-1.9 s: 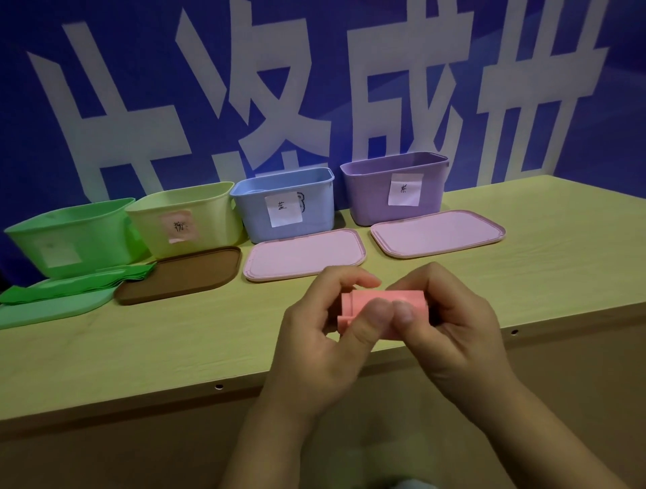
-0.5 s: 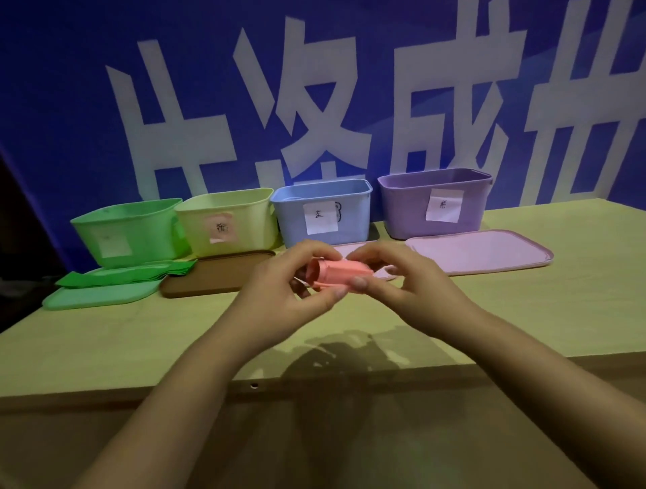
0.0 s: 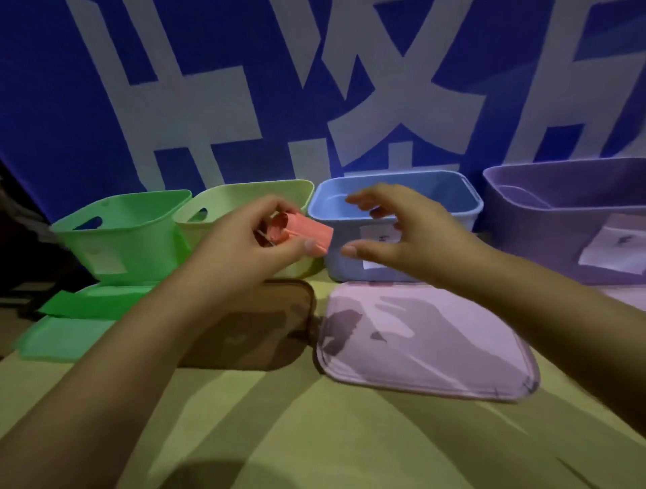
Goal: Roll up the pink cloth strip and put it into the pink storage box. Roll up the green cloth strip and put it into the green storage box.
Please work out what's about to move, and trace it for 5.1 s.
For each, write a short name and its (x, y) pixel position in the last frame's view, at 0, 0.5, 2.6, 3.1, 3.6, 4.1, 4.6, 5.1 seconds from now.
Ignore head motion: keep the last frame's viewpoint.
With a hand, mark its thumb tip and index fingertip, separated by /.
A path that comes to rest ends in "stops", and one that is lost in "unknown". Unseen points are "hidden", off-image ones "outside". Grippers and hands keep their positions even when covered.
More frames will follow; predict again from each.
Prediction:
pink cloth strip: (302, 233) (273, 183) (277, 226) (277, 226) hidden hidden hidden hidden
green cloth strip: (101, 303) (101, 303) (120, 304) (114, 266) (127, 87) (450, 348) hidden hidden
left hand: (317, 245)/(310, 221) (282, 197)/(279, 186) (155, 320)/(168, 300) (84, 263)/(97, 236) outside (467, 193)/(512, 152) unknown
right hand: (341, 245)/(342, 190) (288, 192)/(299, 166) (167, 293)/(160, 290) (108, 235)/(106, 234) outside unknown

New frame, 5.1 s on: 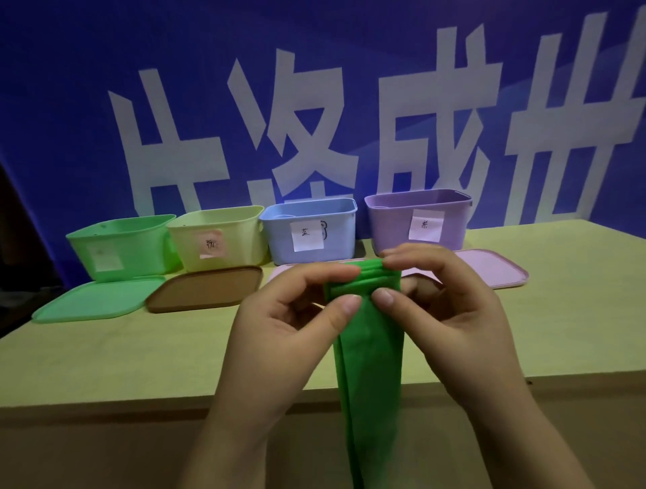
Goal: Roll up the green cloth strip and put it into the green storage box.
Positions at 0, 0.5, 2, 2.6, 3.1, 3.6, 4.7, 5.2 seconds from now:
green cloth strip: (369, 363) (367, 361) (357, 384) (355, 385) (355, 380) (368, 393) (357, 396) (352, 399)
left hand: (357, 304)/(367, 269) (358, 302)/(368, 283) (329, 313)/(361, 296) (343, 326)/(353, 290) (343, 325)/(353, 306) (352, 341)/(354, 312) (350, 346)/(343, 318) (341, 348)/(335, 320)
right hand: (373, 295)/(378, 267) (378, 306)/(367, 288) (365, 312)/(358, 309) (364, 319)/(353, 304) (367, 322)/(365, 319) (365, 324)/(364, 323) (360, 330)/(362, 321) (355, 331)/(359, 327)

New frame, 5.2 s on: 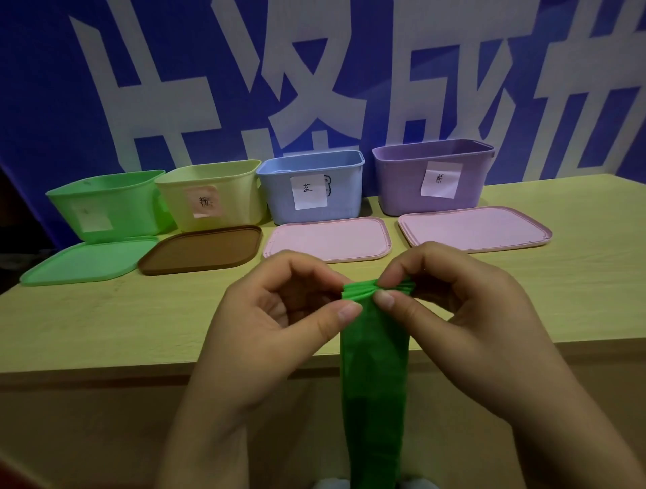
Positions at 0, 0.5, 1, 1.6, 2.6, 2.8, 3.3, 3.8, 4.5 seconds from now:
green cloth strip: (374, 379) (361, 379) (380, 386) (380, 392) (400, 390) (390, 394) (396, 400) (401, 398) (404, 403)
left hand: (360, 320)/(352, 286) (351, 308)/(353, 288) (374, 304)/(379, 285) (372, 304)/(379, 294) (391, 300)/(384, 295) (387, 298)/(383, 297) (394, 307)/(385, 305) (395, 307)/(395, 309) (391, 312)/(391, 314)
right hand: (376, 298)/(380, 293) (383, 325)/(384, 293) (405, 308)/(390, 293) (397, 307)/(385, 273) (403, 297)/(400, 287) (402, 302)/(396, 290) (402, 299)/(403, 289) (402, 297)/(413, 288) (404, 308)/(402, 295)

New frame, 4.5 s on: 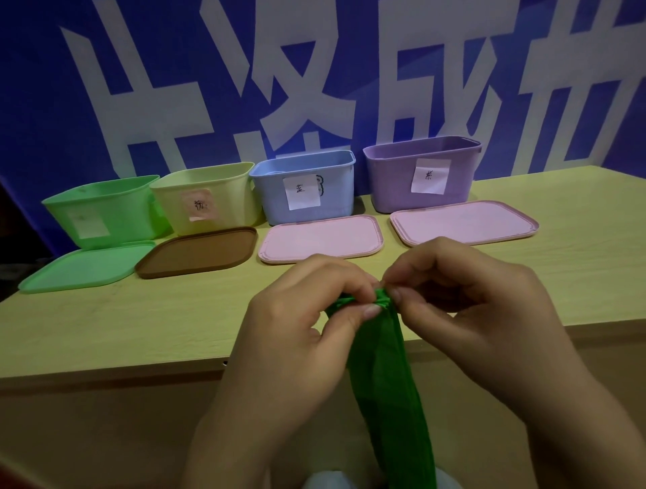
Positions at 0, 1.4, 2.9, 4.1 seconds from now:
green cloth strip: (386, 383) (413, 371) (381, 341) (390, 337)
left hand: (374, 300)/(374, 302) (398, 280)/(400, 264) (365, 267)/(385, 271) (388, 277)/(399, 263)
right hand: (384, 296)/(382, 283) (399, 264)/(387, 234) (388, 257)/(369, 250) (388, 238)/(371, 227)

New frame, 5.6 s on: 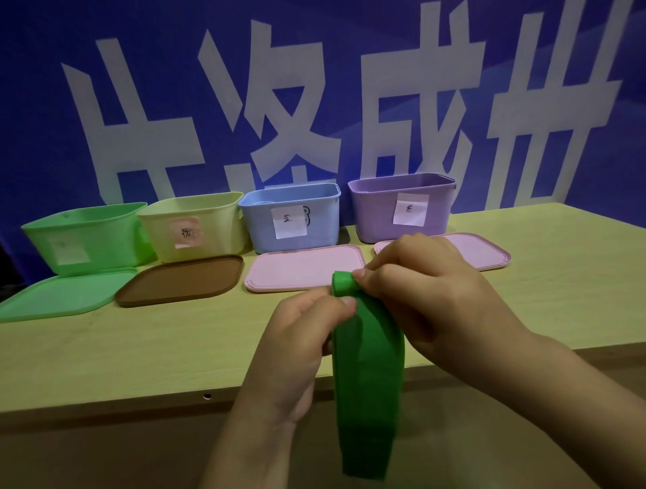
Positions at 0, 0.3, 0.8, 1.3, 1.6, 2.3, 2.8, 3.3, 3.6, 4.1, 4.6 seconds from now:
green cloth strip: (367, 363) (368, 373) (368, 363) (376, 350) (379, 335) (378, 336) (365, 355) (361, 328) (374, 315) (372, 327) (376, 340)
left hand: (357, 289)/(381, 301) (365, 291)/(387, 305) (372, 300)/(385, 293) (367, 292)/(383, 271) (375, 275)/(390, 270) (394, 289)/(399, 291) (378, 296)/(389, 282) (373, 276)/(383, 260) (380, 270)/(380, 262) (383, 271)/(385, 273) (384, 279)/(397, 268)
right hand: (365, 292)/(354, 272) (375, 299)/(354, 291) (374, 294)/(354, 271) (380, 265)/(354, 243) (388, 254)/(369, 236) (389, 268)/(378, 257) (379, 279)/(353, 255) (377, 245)/(360, 225) (378, 244)/(364, 223) (383, 257)/(373, 239) (387, 278)/(363, 236)

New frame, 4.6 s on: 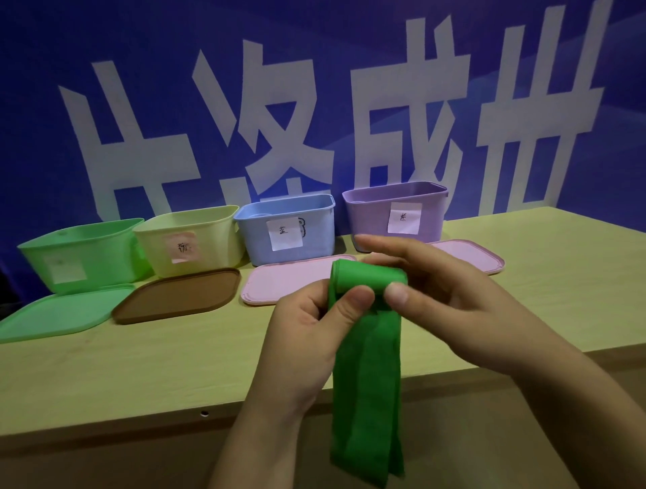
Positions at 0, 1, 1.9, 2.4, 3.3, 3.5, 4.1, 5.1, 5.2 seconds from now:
green cloth strip: (366, 353) (390, 315) (376, 355) (357, 271) (372, 264) (374, 251) (383, 270) (367, 317) (367, 313)
left hand: (372, 292)/(386, 280) (398, 285)/(403, 280) (377, 304)/(393, 287) (347, 274)/(333, 247) (359, 282)/(348, 253) (355, 280)/(347, 251) (370, 293)/(372, 303) (359, 293)/(372, 278) (368, 289)/(378, 281)
right hand: (375, 291)/(351, 251) (398, 261)/(381, 221) (387, 279)/(355, 254) (385, 231)/(365, 198) (388, 202)/(365, 166) (393, 200)/(371, 167) (393, 210)/(384, 173) (370, 274)/(358, 240) (371, 276)/(359, 242)

